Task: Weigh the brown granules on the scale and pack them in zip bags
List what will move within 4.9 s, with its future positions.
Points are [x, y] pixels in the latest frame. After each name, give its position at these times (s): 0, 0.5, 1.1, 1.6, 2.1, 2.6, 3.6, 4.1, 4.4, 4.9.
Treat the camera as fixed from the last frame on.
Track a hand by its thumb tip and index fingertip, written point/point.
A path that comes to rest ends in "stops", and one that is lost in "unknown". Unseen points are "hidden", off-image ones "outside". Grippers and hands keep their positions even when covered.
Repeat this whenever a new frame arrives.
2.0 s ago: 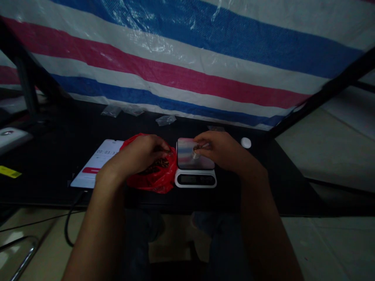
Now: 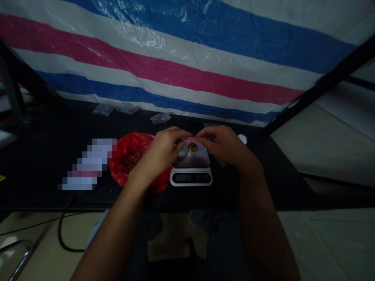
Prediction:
small clear plastic cup: [192, 151] [192, 151] [192, 151] [192, 151] [192, 151] [192, 151] [198, 144] [198, 142] [194, 134] [206, 131]
small clear zip bag: [161, 118] [161, 118] [161, 118] [161, 118] [161, 118] [167, 128] [180, 147] [181, 145] [182, 139] [180, 129]
left hand: [188, 141]/[195, 137] [194, 130]/[192, 122] [178, 134]/[184, 126] [177, 130]/[180, 130] [159, 118]/[164, 113] unknown
right hand: [197, 140]/[193, 142] [194, 136]/[191, 134] [195, 146]/[193, 147] [201, 138]/[197, 139] [218, 128]/[210, 129] [214, 142]/[202, 138] [195, 151]/[192, 144] [192, 147]/[185, 136] [193, 139]/[185, 125] [204, 139]/[203, 124]

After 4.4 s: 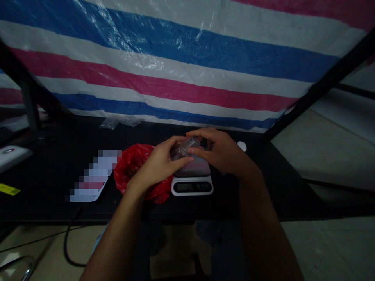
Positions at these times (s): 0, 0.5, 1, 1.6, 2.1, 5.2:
small clear plastic cup: [193, 144] [204, 141] [192, 159] stops
small clear zip bag: [181, 150] [179, 141] [178, 145] [194, 124] [200, 138] [193, 139]
left hand: [194, 157]/[191, 141] [186, 144]/[186, 129] [188, 153]/[184, 131] [165, 146]/[160, 127] [139, 149]/[142, 154] [142, 179]/[149, 178]
right hand: [192, 149]/[183, 136] [202, 149]/[200, 135] [190, 154]/[185, 143] [204, 128]/[202, 129] [206, 134]/[206, 131] [162, 159]/[157, 161]

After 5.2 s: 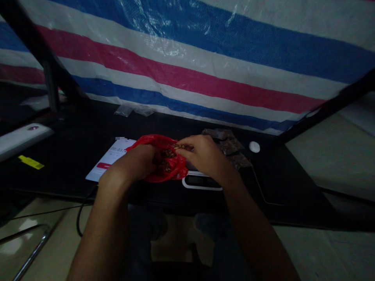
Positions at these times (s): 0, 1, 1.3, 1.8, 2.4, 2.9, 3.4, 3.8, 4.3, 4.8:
left hand: [154, 167]/[161, 167] [152, 169]/[161, 165] [152, 171]/[161, 165] [155, 165]/[162, 165] [157, 160]/[162, 160] [158, 158]/[162, 157] [156, 156]/[162, 156] [155, 157]/[160, 158] [153, 164]/[159, 166] [153, 171]/[157, 176]
right hand: [177, 150]/[172, 152] [211, 151]/[207, 152] [206, 151]/[202, 148] [212, 143]/[204, 142] [217, 156]/[214, 160] [209, 149]/[206, 152] [169, 157]/[164, 160] [164, 163]/[160, 167] [165, 164]/[161, 169] [162, 171]/[160, 172]

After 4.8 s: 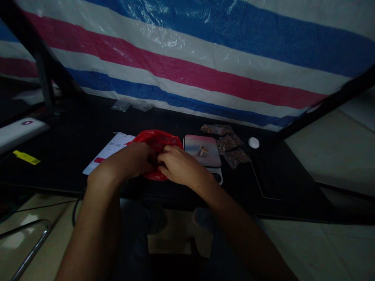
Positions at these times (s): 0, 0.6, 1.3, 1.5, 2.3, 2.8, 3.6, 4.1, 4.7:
left hand: [152, 166]/[156, 172] [148, 168]/[157, 171] [153, 155]/[158, 158] [157, 155]/[160, 157] [162, 154]/[166, 155] [168, 154]/[175, 156] [178, 150]/[183, 152] [207, 143]/[210, 144] [210, 146]/[214, 145]
right hand: [160, 166]/[159, 167] [167, 163]/[162, 166] [167, 162]/[164, 167] [168, 160]/[161, 162] [188, 146]/[181, 144] [210, 146]/[205, 149] [206, 142]/[200, 141] [214, 138]/[205, 141] [215, 146]/[213, 149]

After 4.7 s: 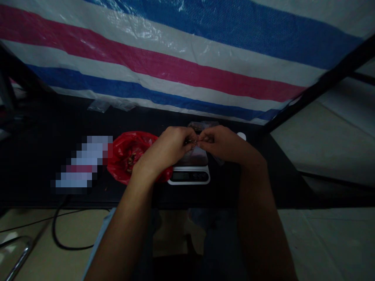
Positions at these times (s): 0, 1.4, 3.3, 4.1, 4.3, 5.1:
left hand: [195, 144]/[199, 144] [123, 154]/[114, 149] [140, 167]/[141, 165] [134, 163]/[138, 167] [133, 159]/[139, 160] [156, 149]/[161, 148]
right hand: [200, 144]/[198, 148] [146, 174]/[143, 181] [146, 162]/[140, 164] [144, 158]/[139, 163] [147, 148]/[144, 151] [188, 142]/[185, 144]

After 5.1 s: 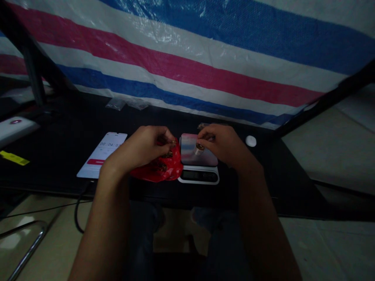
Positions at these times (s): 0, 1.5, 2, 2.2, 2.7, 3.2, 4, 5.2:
left hand: [170, 147]/[174, 146] [169, 140]/[176, 143] [161, 153]/[171, 152] [159, 152]/[166, 155] [160, 153]/[168, 153] [160, 150]/[168, 152] [191, 140]/[194, 138] [203, 144]/[207, 145]
right hand: [199, 142]/[197, 144] [201, 137]/[193, 139] [167, 152]/[162, 153] [167, 150]/[163, 151] [169, 149]/[165, 152] [169, 146]/[165, 151] [198, 143]/[195, 142] [207, 137]/[205, 138]

